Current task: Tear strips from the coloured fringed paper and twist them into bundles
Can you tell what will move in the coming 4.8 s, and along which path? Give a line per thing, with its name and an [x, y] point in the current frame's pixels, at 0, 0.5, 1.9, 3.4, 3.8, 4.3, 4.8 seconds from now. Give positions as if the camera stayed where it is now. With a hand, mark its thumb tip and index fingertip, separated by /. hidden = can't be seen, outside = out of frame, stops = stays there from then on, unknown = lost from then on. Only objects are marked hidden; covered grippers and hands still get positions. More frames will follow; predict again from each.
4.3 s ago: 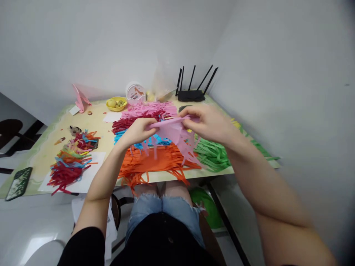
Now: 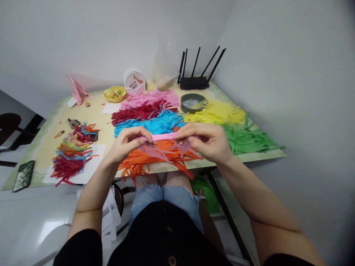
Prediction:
pink fringed paper sheet: [164, 137] [164, 139] [166, 141] [144, 156] [149, 148] [150, 150] [160, 130]
left hand: [150, 139]/[152, 139] [158, 140]/[159, 143] [159, 141]/[162, 144] [141, 142]/[141, 143] [148, 138]/[145, 143] [148, 137]/[146, 141] [164, 116]/[162, 117]
right hand: [186, 139]/[174, 142] [173, 139]/[169, 137] [179, 144]/[169, 144] [180, 104]/[183, 101] [183, 104]/[186, 102] [186, 98]/[187, 98] [175, 107]/[178, 95]

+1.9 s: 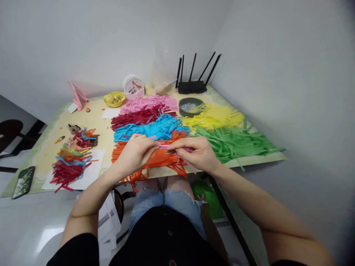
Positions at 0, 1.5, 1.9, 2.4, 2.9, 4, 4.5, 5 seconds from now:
pink fringed paper sheet: [163, 147] [146, 157] [149, 147] [150, 150] [157, 130] [146, 162] [147, 160] [144, 161]
left hand: [157, 147]/[160, 149] [139, 148]/[139, 149] [146, 144]/[143, 148] [146, 143]/[145, 146] [162, 122]/[159, 123] [158, 142]/[155, 142] [157, 143]/[152, 143] [153, 144]/[148, 146]
right hand: [176, 150]/[166, 149] [178, 109]/[181, 106] [181, 109]/[184, 107] [184, 103]/[185, 102] [172, 113]/[175, 102] [155, 138]/[156, 140] [156, 140]/[158, 143] [156, 136]/[157, 140]

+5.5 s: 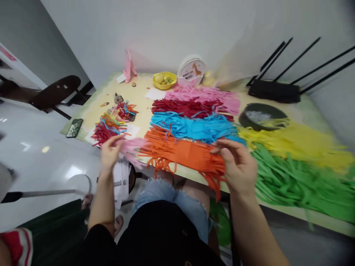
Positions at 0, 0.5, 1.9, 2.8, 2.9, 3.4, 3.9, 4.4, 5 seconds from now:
pink fringed paper sheet: [130, 150] [103, 133] [107, 136] stops
yellow fringed paper sheet: hidden hidden [317, 112] [268, 131] [270, 129] [288, 122] [290, 132] [282, 131] [291, 135]
left hand: [125, 140]/[125, 136] [123, 140]/[125, 136] [301, 106]/[333, 90] [240, 139]/[232, 133] [251, 133]/[238, 122] [262, 122]/[245, 115] [239, 128]/[231, 133] [252, 130]/[242, 114] [248, 128]/[262, 128]
right hand: [219, 148]/[215, 142] [270, 172]/[264, 169] [330, 120]/[321, 109] [318, 146]/[285, 139] [315, 140]/[290, 135] [330, 133]/[326, 130] outside/[319, 148] [317, 148]/[320, 128] [333, 148]/[321, 144]

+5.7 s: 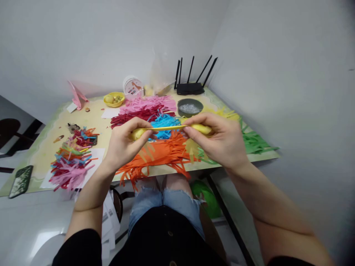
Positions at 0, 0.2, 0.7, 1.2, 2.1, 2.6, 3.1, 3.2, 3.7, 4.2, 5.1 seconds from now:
yellow fringed paper sheet: hidden hidden hidden [161, 136] [172, 108] [155, 133] [159, 122] [159, 116] [137, 127] [113, 155] [130, 154]
left hand: [153, 133]/[152, 131] [151, 132]/[155, 126] [147, 139]/[151, 141] [157, 138]/[158, 141] [144, 117]/[147, 117] [133, 133]/[135, 137] [145, 130]/[143, 133] [148, 127]/[146, 130] [149, 128]/[150, 131] [144, 135]/[144, 139] [149, 138]/[148, 141]
right hand: [183, 129]/[180, 127] [184, 128]/[180, 124] [183, 135]/[177, 138] [179, 144]/[168, 141] [155, 118]/[152, 118] [180, 109]/[182, 107] [185, 99]/[185, 97] [180, 100]/[181, 95] [152, 128]/[155, 118] [144, 137]/[150, 126] [148, 138]/[150, 137]

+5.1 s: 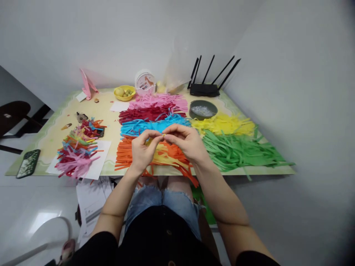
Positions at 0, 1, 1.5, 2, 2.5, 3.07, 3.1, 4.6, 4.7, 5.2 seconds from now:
yellow fringed paper sheet: [162, 153] [160, 162] [161, 161] [133, 173] [70, 172] [72, 167] stops
green fringed paper sheet: hidden hidden hidden hidden hidden hidden hidden [207, 74] [212, 69] [194, 138]
left hand: [163, 136]/[161, 138] [166, 141]/[163, 145] [164, 143]/[163, 144] [135, 163]/[136, 162] [90, 166]/[93, 164] [110, 149]/[111, 148] [122, 147]/[122, 144] [189, 74]/[191, 75] [191, 87]/[191, 87] [189, 136]/[184, 134]
right hand: [163, 136]/[164, 135] [163, 141]/[163, 141] [163, 136]/[164, 138] [151, 146]/[149, 143] [174, 149]/[172, 147] [266, 161]/[255, 155] [266, 161]/[255, 154] [259, 154]/[252, 151] [264, 148]/[254, 143] [200, 137]/[202, 139]

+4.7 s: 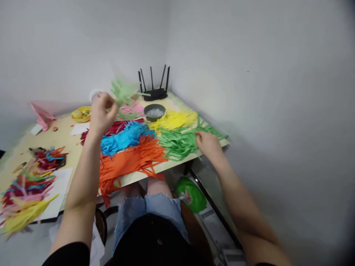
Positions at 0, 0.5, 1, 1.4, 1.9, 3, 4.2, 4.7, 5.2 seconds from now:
green fringed paper sheet: [124, 92] [124, 148] [119, 145] [108, 148] [115, 147] [115, 144] [111, 149] stops
left hand: [116, 107]/[114, 108] [116, 149]/[116, 147] [97, 149]/[109, 142] [95, 149]/[104, 143] [106, 151]/[98, 154] [104, 148]/[100, 151] [102, 154]/[96, 153] [104, 153]/[100, 152] [96, 156]/[104, 155]
right hand: [195, 136]/[190, 134] [128, 146]/[133, 146] [135, 139]/[123, 142] [127, 154]/[117, 147] [119, 147]/[131, 146] [123, 142]/[129, 143] [123, 153]/[123, 156] [123, 150]/[125, 152] [123, 149]/[120, 150]

